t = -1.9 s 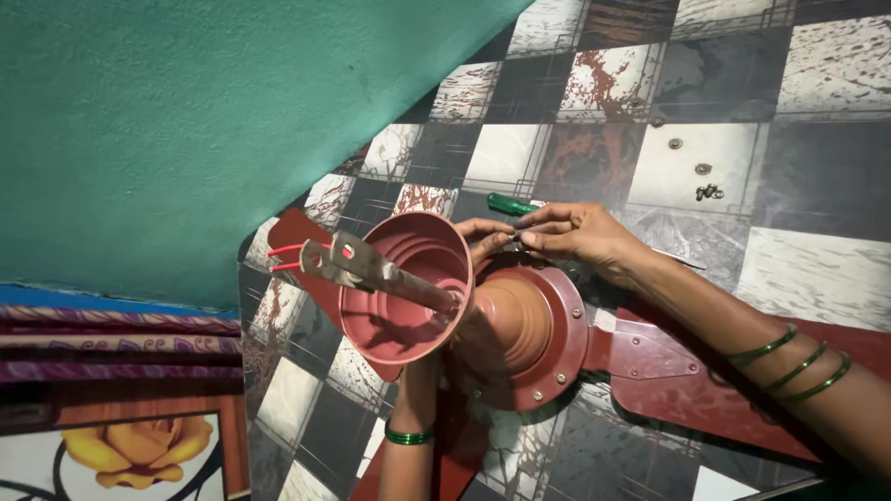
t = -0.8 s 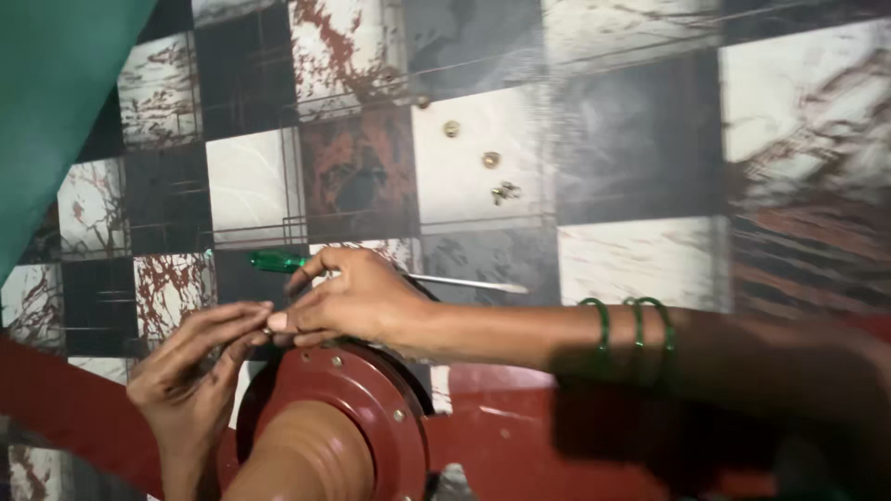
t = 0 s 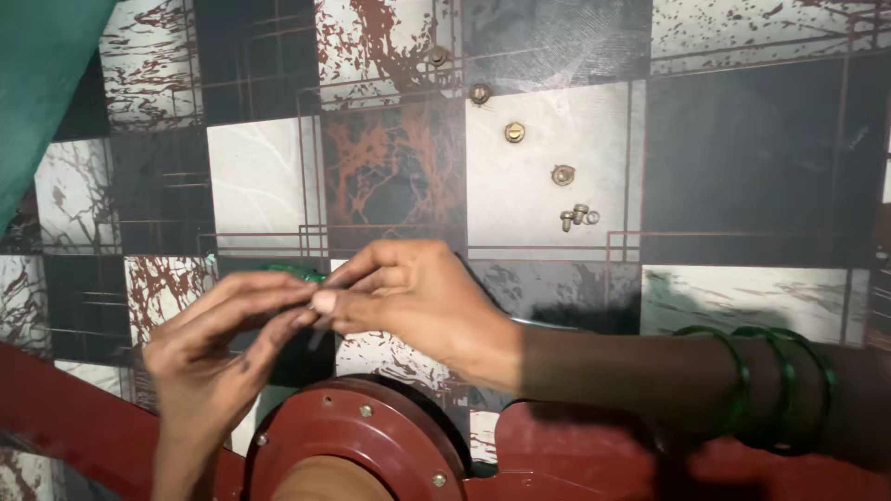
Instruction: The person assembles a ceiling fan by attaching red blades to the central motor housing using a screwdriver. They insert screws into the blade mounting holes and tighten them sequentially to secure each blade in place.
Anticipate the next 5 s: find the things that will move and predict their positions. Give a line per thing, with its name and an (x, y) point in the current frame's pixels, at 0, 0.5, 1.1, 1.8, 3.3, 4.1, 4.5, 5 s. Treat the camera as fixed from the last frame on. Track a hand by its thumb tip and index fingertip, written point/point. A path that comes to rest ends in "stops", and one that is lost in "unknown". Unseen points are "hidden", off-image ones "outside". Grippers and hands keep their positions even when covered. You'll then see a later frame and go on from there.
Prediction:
short metal screw: hidden hidden (256, 272) hidden (217, 473) (188, 444) (227, 409) (202, 379)
left hand: (295, 308)/(296, 284) (308, 292)/(307, 267) (253, 285)/(253, 268) (217, 373)/(226, 370) (207, 450)/(232, 455) (194, 432)/(214, 431) (212, 416)/(216, 400) (190, 397)/(196, 383)
right hand: (328, 302)/(330, 290) (340, 298)/(330, 274) (793, 271)/(780, 238) (766, 317)/(746, 260) (548, 147)/(571, 134) (566, 138)/(582, 130) (700, 231)/(697, 185) (700, 276)/(690, 227)

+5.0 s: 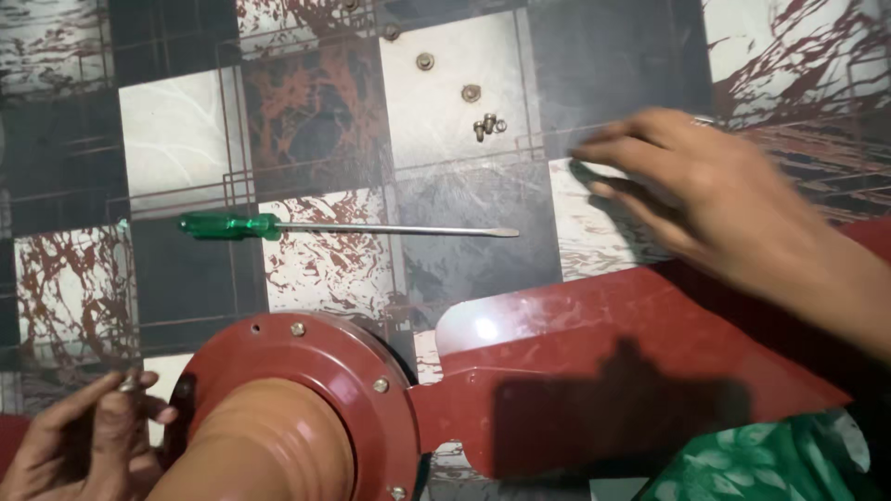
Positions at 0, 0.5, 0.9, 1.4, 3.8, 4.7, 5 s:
short metal screw: (129, 383) (133, 370) (131, 375) (126, 395) (253, 345) (262, 356) (269, 334)
short metal screw: (479, 131) (504, 144) (524, 155) (550, 169) hidden hidden hidden
left hand: (114, 401)/(122, 390) (123, 385)/(132, 380) (120, 393)/(130, 382) (111, 412)/(125, 398) (235, 396)/(243, 363) (243, 395)/(257, 368) (260, 369)/(257, 344)
right hand: (612, 198)/(598, 156) (505, 144)/(487, 109) (506, 156)/(510, 122) (571, 188)/(573, 155) unknown

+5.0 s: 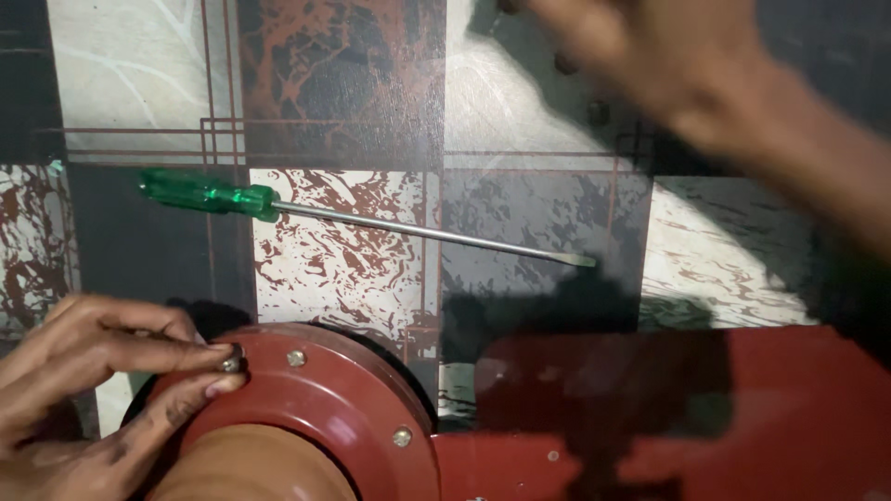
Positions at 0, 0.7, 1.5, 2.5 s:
short metal screw: (231, 365) (315, 220) (315, 220) hidden
left hand: (222, 373)/(217, 344) (223, 411)/(215, 368) (245, 396)/(229, 359) outside

